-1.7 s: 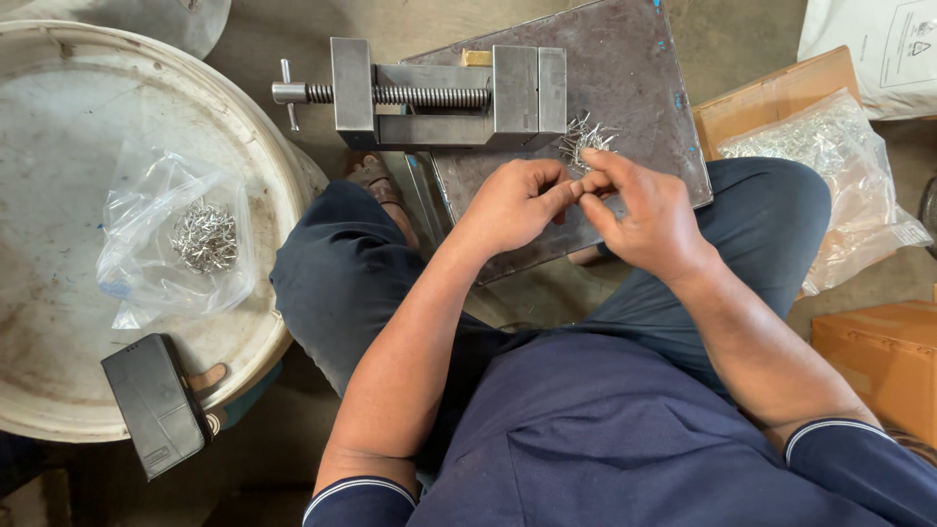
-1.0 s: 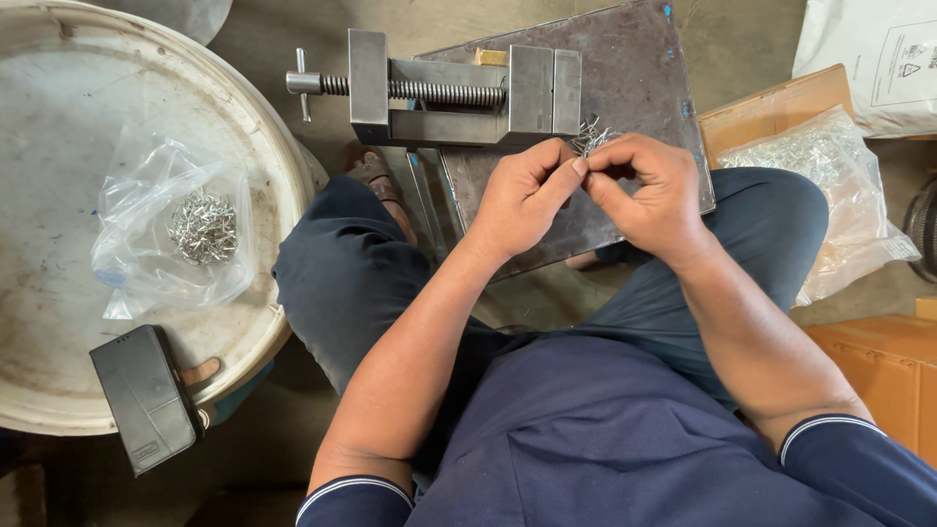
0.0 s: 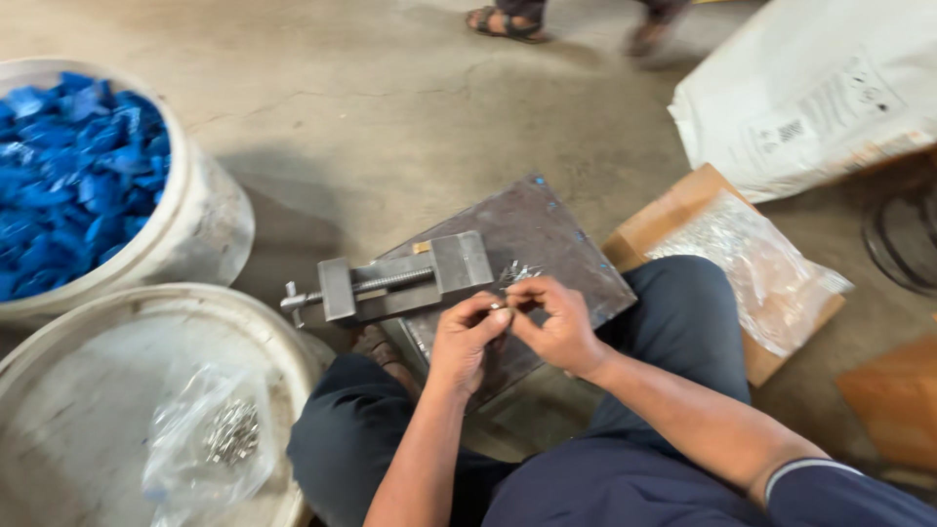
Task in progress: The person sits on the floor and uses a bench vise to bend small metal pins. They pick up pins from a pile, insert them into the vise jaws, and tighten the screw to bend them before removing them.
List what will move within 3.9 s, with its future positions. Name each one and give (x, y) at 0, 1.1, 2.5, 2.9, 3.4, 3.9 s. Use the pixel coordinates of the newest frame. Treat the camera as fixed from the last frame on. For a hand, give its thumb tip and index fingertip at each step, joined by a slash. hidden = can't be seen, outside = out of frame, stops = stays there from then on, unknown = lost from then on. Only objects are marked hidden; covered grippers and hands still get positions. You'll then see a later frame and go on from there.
steel vise screw with T-handle: (294, 303) (294, 303) (294, 303) (294, 303) (294, 303) (260, 287)
small metal pin: (505, 303) (496, 299) (465, 237) (462, 238) (450, 234) (450, 234)
left hand: (503, 314)/(504, 310) (491, 308)/(494, 313) (408, 292)/(413, 293) (414, 292)/(417, 294) (258, 305)/(253, 312) (269, 274)/(272, 273)
right hand: (511, 313)/(516, 290) (494, 312)/(485, 295) (467, 236)/(468, 235) (464, 242)/(461, 239) (523, 231)/(518, 224) (544, 254)/(545, 247)

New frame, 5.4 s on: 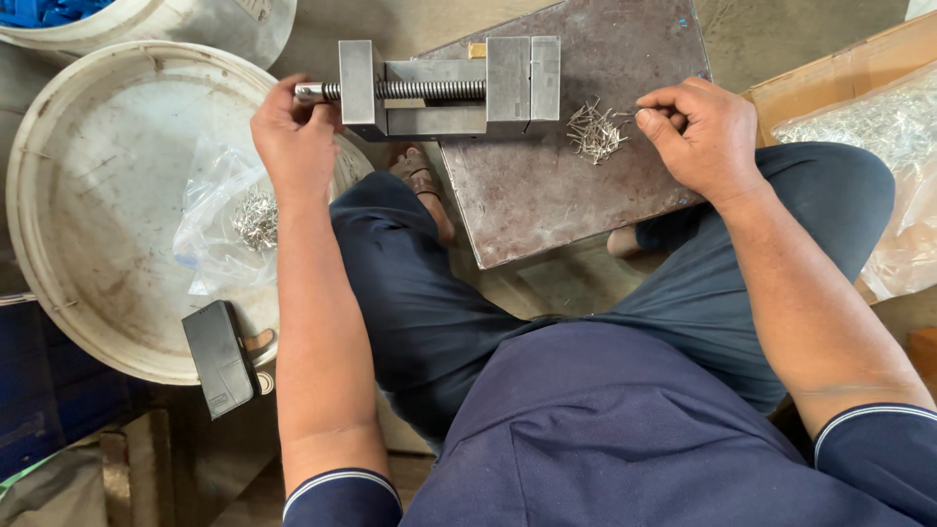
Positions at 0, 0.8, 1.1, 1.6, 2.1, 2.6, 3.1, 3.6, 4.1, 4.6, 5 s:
small metal pin: hidden hidden hidden hidden hidden (614, 142) (618, 137) (603, 146) (588, 158) (554, 70) (532, 65)
left hand: (325, 103)/(313, 73) (312, 87)/(308, 73) (297, 81)/(295, 81) (505, 163)/(491, 145) (573, 179)/(565, 148) (600, 187)/(594, 151) (587, 183)/(582, 149) (585, 162)/(584, 137) (578, 164)/(573, 189) (545, 128)/(551, 161) (566, 143)/(555, 169)
right hand: (642, 113)/(648, 110) (643, 122)/(645, 114) (635, 141)/(634, 133) (587, 161)/(595, 155) (601, 160)/(604, 138) (623, 144)/(629, 133) (630, 133)/(630, 129) (622, 130)/(620, 130) (582, 175)/(588, 144) (559, 76)/(561, 73) (540, 65)/(532, 62)

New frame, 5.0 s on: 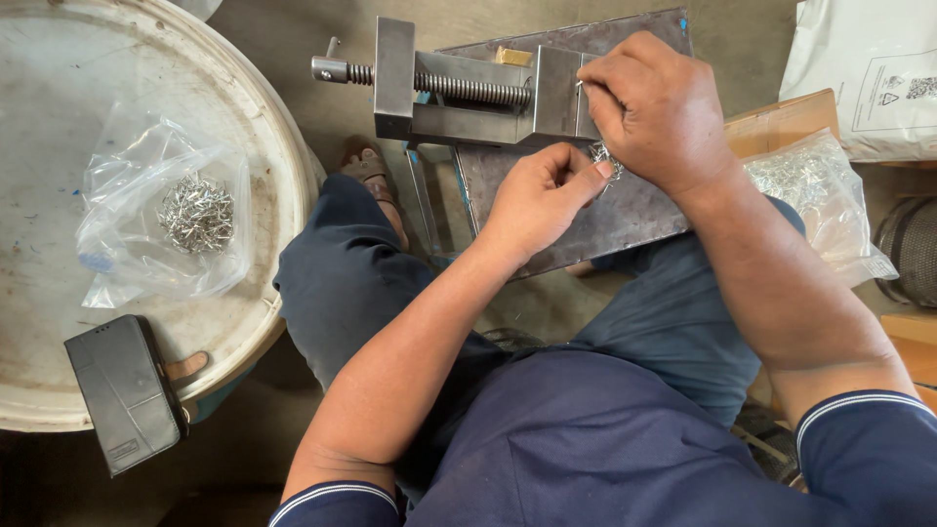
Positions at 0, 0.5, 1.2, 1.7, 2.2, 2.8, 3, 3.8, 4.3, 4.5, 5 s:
small metal pin: hidden hidden hidden hidden hidden hidden hidden hidden (625, 188) (621, 171) (617, 164)
left hand: (609, 169)/(586, 192) (579, 189)/(568, 189) (311, 26)/(295, 20) (331, 12)/(325, 32) (381, 41)/(328, 52) (381, 38)/(304, 42) (380, 32)/(312, 36) (375, 24)/(311, 0) (444, 65)/(435, 65) (597, 163)/(598, 186) (606, 166)/(612, 181)
right hand: (598, 86)/(593, 81) (627, 118)/(624, 107) (607, 201)/(624, 193) (604, 198)/(622, 188) (608, 199)/(620, 188) (609, 202)/(620, 194) (611, 201)/(621, 195) (609, 201)/(617, 197) (626, 191)/(638, 183) (627, 180)/(642, 170) (627, 169)/(638, 158)

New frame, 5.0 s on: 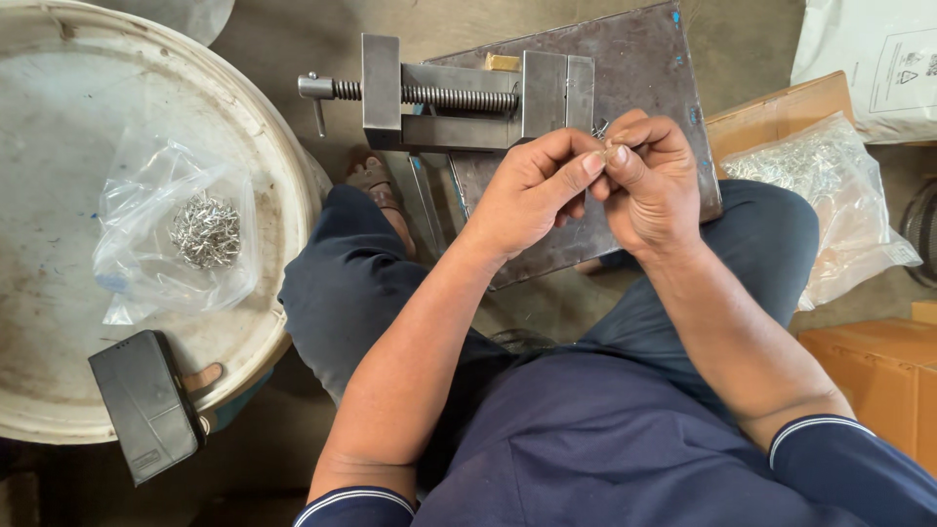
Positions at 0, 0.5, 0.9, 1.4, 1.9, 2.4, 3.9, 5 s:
small metal pin: (606, 152) (595, 75) (567, 77) hidden hidden hidden hidden hidden
small metal pin: hidden hidden hidden hidden (598, 159) (602, 169) (563, 67) hidden
left hand: (593, 155)/(601, 170) (590, 165)/(571, 178) (598, 186)/(572, 182) (569, 182)/(563, 169) (587, 189)/(578, 166) (600, 184)/(594, 171) (597, 158)/(584, 182) (607, 180)/(599, 164)
right hand: (617, 157)/(628, 145) (609, 84)/(616, 79) (586, 74)/(588, 69) (620, 161)/(624, 149) (605, 164)/(610, 155) (622, 165)/(616, 163) (588, 66)/(582, 59) (628, 168)/(619, 167)

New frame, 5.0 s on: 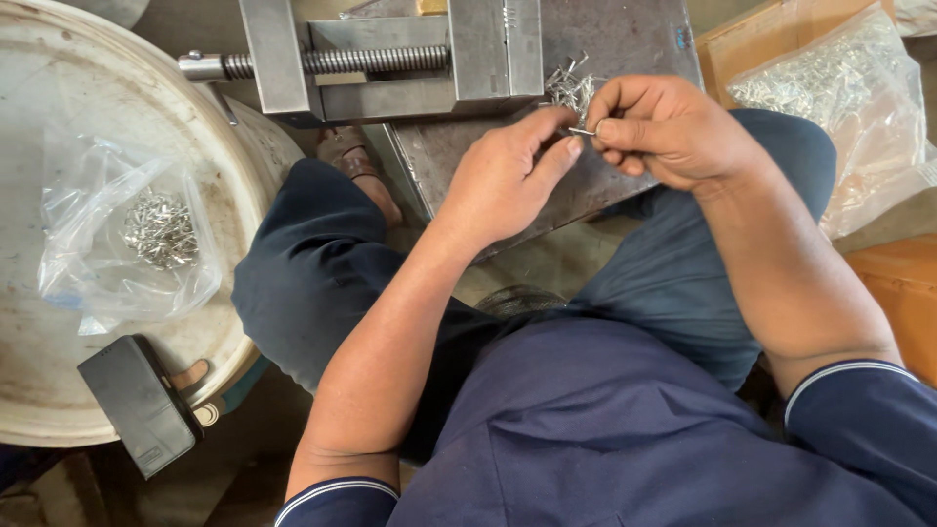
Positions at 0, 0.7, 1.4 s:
small metal pin: (581, 132) (523, 14) (520, 14)
left hand: (575, 144)/(568, 126) (569, 135)/(547, 157) (579, 141)/(546, 155)
right hand: (605, 126)/(597, 124) (547, 12)/(553, 6) (543, 8)/(544, 6)

